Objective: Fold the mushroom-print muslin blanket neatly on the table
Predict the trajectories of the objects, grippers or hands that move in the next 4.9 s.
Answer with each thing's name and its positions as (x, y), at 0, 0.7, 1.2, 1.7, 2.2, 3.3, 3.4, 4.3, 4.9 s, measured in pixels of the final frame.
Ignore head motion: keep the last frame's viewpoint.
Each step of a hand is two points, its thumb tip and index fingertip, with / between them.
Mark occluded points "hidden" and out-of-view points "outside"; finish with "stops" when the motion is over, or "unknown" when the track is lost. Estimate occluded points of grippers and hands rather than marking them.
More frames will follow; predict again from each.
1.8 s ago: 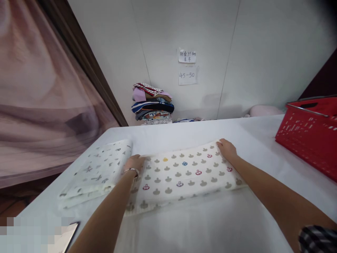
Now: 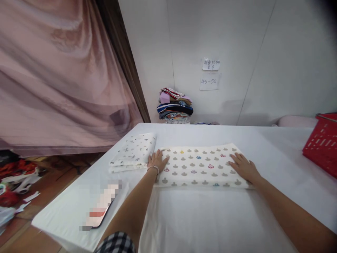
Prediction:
left hand: (168, 158)/(162, 153) (160, 161)/(153, 160) (157, 166)/(150, 166) (158, 168)/(151, 168) (157, 169)/(150, 168) unknown
right hand: (232, 163)/(231, 157) (254, 171)/(255, 166) (250, 168)/(251, 169) (250, 169)/(251, 168) (257, 177)/(257, 177) (241, 151)/(241, 154) (239, 150)/(240, 153) (236, 149)/(238, 147) (221, 154)/(222, 148)

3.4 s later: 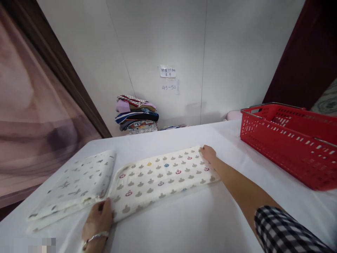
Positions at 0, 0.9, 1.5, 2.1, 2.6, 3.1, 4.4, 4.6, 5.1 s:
mushroom-print muslin blanket: (166, 178) (171, 176) (170, 177) (170, 177) (173, 174) (196, 172) (194, 189) (193, 190) (190, 188)
right hand: (201, 148)/(202, 150) (198, 147)/(200, 146) (188, 156)/(188, 149) (195, 157)/(195, 150) (215, 170)/(217, 163) (233, 157)/(235, 151) (164, 242)/(159, 215) outside/(154, 222) (161, 250)/(153, 224)

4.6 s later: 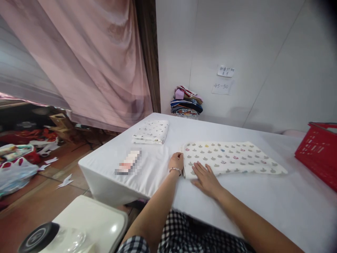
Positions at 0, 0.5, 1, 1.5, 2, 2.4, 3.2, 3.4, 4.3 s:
left hand: (182, 154)/(183, 155) (185, 148)/(183, 151) (183, 148)/(181, 149) (193, 160)/(194, 158) (192, 160)/(192, 156) unknown
right hand: (193, 181)/(192, 167) (194, 181)/(191, 167) (192, 184)/(189, 170) (195, 180)/(192, 170) (238, 173)/(237, 163) (242, 164)/(240, 158) (212, 150)/(211, 144) (211, 150)/(211, 145) unknown

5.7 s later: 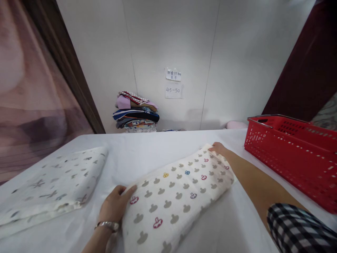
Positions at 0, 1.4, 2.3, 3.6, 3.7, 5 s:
mushroom-print muslin blanket: (180, 191) (195, 225) outside (198, 228) (199, 230) hidden
left hand: (134, 185)/(128, 194) (131, 202)/(122, 195) (129, 232)/(120, 229) (136, 209)/(129, 208) (139, 220)/(129, 214) unknown
right hand: (209, 147)/(212, 147) (179, 235)/(173, 221) outside/(161, 250) outside/(158, 248) outside/(156, 247) outside

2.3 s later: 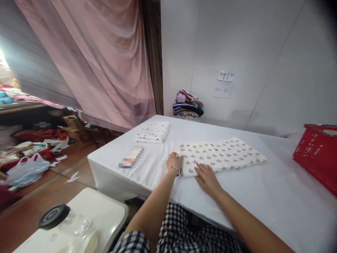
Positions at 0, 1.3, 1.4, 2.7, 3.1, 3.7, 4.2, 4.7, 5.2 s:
mushroom-print muslin blanket: (219, 155) (217, 153) (217, 153) hidden (212, 151) (213, 152) (214, 152) (213, 152) (209, 152)
right hand: (197, 177)/(194, 169) (197, 176)/(193, 167) (197, 176)/(193, 166) (192, 175)/(189, 165) (196, 180)/(193, 168) (192, 173)/(190, 165) (196, 165)/(194, 161) (202, 152)/(200, 148) (199, 142)/(196, 141)

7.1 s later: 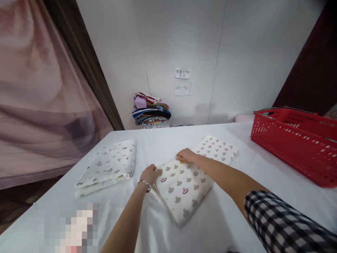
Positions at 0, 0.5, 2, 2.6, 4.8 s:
left hand: (161, 171)/(158, 173) (176, 171)/(170, 163) (170, 174)/(163, 167) (162, 174)/(158, 173) (153, 180)/(146, 179)
right hand: (176, 159)/(177, 159) (177, 159)/(174, 155) (180, 189)/(178, 176) (183, 232)/(174, 211) (233, 146)/(233, 147)

